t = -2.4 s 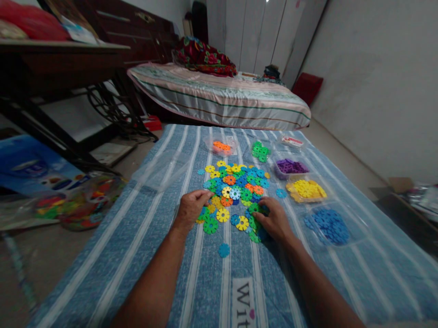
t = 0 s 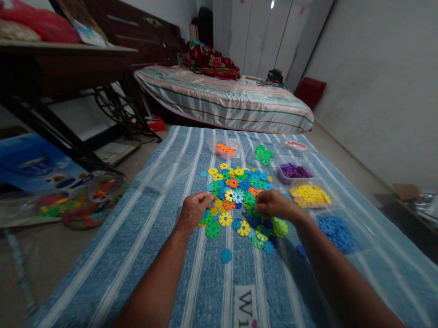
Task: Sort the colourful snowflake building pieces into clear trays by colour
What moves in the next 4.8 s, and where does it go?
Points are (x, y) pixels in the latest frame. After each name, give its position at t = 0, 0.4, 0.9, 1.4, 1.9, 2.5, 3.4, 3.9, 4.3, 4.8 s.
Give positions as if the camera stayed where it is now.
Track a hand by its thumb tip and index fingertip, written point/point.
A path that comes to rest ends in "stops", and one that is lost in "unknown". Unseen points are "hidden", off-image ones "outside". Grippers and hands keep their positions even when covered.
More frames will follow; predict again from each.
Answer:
yellow snowflake piece: (225, 219) (225, 219) (225, 219) (225, 219) (225, 219) (224, 219) (301, 179) hidden hidden hidden
left hand: (216, 196)/(216, 198) (216, 197)/(216, 198) (217, 197)/(216, 198) (216, 197)/(216, 198) (216, 196)/(216, 197) (216, 197)/(216, 198) (215, 196)/(215, 195) (215, 197)/(214, 191) (224, 195)/(225, 190) (216, 194)/(214, 187)
right hand: (253, 208)/(260, 210) (254, 181)/(256, 185) (243, 232)/(242, 225) (245, 230)/(246, 229) (287, 190)/(283, 191) (227, 221)/(231, 221) (295, 182)/(292, 186) (271, 193)/(270, 197) (267, 193)/(265, 196) (277, 191)/(274, 198)

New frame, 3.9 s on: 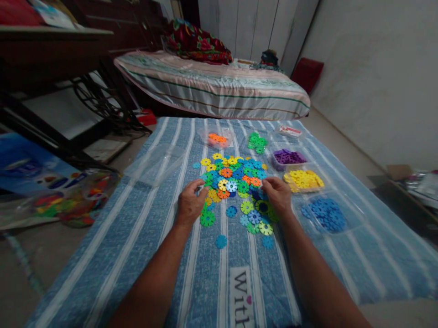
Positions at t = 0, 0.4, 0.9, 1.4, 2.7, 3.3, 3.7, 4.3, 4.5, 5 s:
pile of mixed snowflake pieces: (233, 190) (233, 190) (234, 192) (238, 193) (238, 193) (238, 192) (237, 192) (241, 194) stops
left hand: (207, 188)/(206, 183) (216, 186)/(218, 181) (207, 185)/(205, 178) (232, 189)/(231, 182) (231, 213)/(229, 206) (236, 213)/(235, 208) (214, 175)/(209, 169) (237, 195)/(234, 184) (237, 182)/(235, 173) (229, 168)/(228, 168)
right hand: (263, 181)/(262, 185) (259, 182)/(258, 185) (269, 178)/(266, 186) (265, 179)/(263, 187) (260, 180)/(259, 187) (255, 183)/(254, 188) stops

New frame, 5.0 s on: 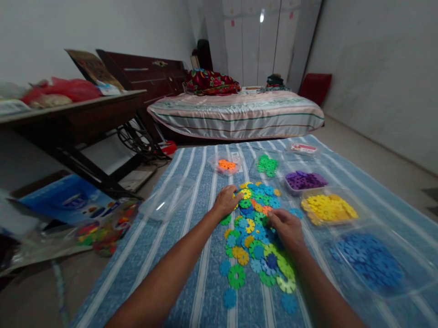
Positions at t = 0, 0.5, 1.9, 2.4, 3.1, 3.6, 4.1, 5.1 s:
yellow snowflake piece: hidden hidden hidden (243, 229) (243, 230) (247, 229) (263, 218) hidden
left hand: (241, 195)/(240, 194) (243, 228)/(244, 219) (257, 220)/(259, 216) (243, 213)/(244, 212) (244, 231)/(243, 225) (249, 224)/(247, 225) (251, 229)/(249, 227) (247, 222)/(244, 218)
right hand: (268, 213)/(268, 220) (269, 212)/(269, 218) (262, 221)/(261, 217) (302, 200)/(295, 201) (259, 226)/(260, 225) (257, 231)/(256, 227) (269, 217)/(273, 220) (259, 241)/(261, 240)

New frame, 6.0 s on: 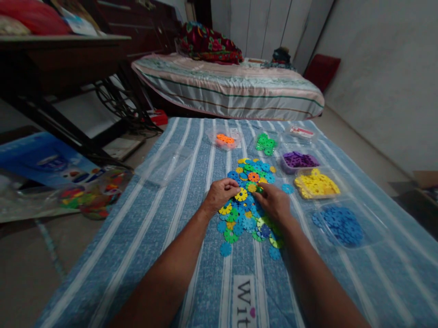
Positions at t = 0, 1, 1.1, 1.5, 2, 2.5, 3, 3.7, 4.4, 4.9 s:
yellow snowflake piece: (241, 194) (241, 194) (241, 194) (241, 194) (241, 194) (242, 197) (297, 168) hidden hidden hidden
yellow snowflake piece: (225, 209) (225, 209) (225, 209) (225, 209) (225, 209) (225, 209) (225, 209) (225, 209) (226, 211) (236, 205)
left hand: (242, 191)/(238, 189) (242, 189)/(238, 188) (242, 189)/(238, 188) (241, 190)/(238, 189) (241, 190)/(239, 190) (242, 192)/(240, 190) (242, 189)/(240, 190) (228, 197)/(226, 195) (230, 214)/(228, 198) (238, 203)/(234, 195)
right hand: (255, 193)/(257, 186) (257, 187)/(254, 191) (272, 178)/(266, 183) (270, 179)/(267, 185) (247, 195)/(246, 189) (242, 199)/(242, 198) (293, 174)/(285, 179) (264, 183)/(265, 186) (261, 186)/(261, 188) (245, 201)/(245, 201)

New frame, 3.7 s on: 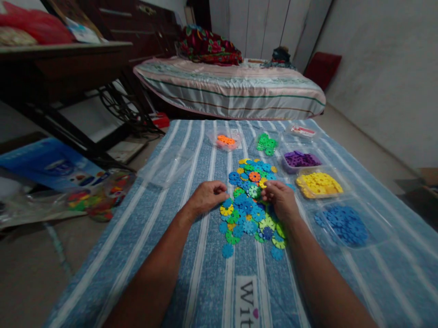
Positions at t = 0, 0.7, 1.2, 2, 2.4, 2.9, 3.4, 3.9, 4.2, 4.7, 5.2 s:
yellow snowflake piece: (227, 209) (228, 212) (237, 206) hidden hidden hidden hidden hidden hidden hidden hidden
left hand: (229, 197)/(227, 196) (231, 214)/(229, 199) (239, 204)/(235, 195) (235, 200)/(233, 200) (246, 219)/(245, 205) (230, 200)/(233, 198) (238, 208)/(241, 204) (238, 206)/(240, 198) (248, 210)/(249, 201) (243, 209)/(249, 201) (244, 208)/(246, 197)
right hand: (265, 183)/(266, 186) (262, 186)/(262, 188) (246, 201)/(247, 201) (285, 176)/(282, 180) (260, 189)/(260, 192) (255, 194)/(256, 197) (245, 210)/(247, 205) (254, 206)/(256, 205) (258, 202)/(260, 202) (250, 204)/(251, 203) (254, 198)/(254, 206)

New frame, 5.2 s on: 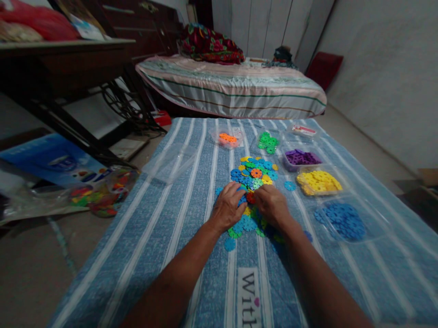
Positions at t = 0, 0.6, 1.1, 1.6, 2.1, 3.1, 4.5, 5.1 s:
golden yellow snowflake piece: (246, 210) (246, 210) (246, 210) (246, 209) (290, 175) hidden hidden hidden
golden yellow snowflake piece: hidden hidden (237, 217) (237, 217) (238, 215) (250, 196) hidden hidden
golden yellow snowflake piece: hidden hidden (232, 222) (232, 222) (232, 222) (232, 222) (236, 211) (280, 177)
left hand: (245, 204)/(247, 193) (245, 203)/(247, 195) (239, 204)/(243, 202) (237, 213)/(237, 209) (239, 219)/(239, 215) (240, 206)/(237, 204) (240, 212)/(231, 216) (236, 198)/(235, 199)
right hand: (256, 194)/(255, 202) (307, 171)/(296, 174) (250, 202)/(248, 204) (247, 211)/(247, 210) (292, 175)/(290, 180) (253, 196)/(256, 200) (251, 200)/(251, 198) (282, 179)/(281, 184)

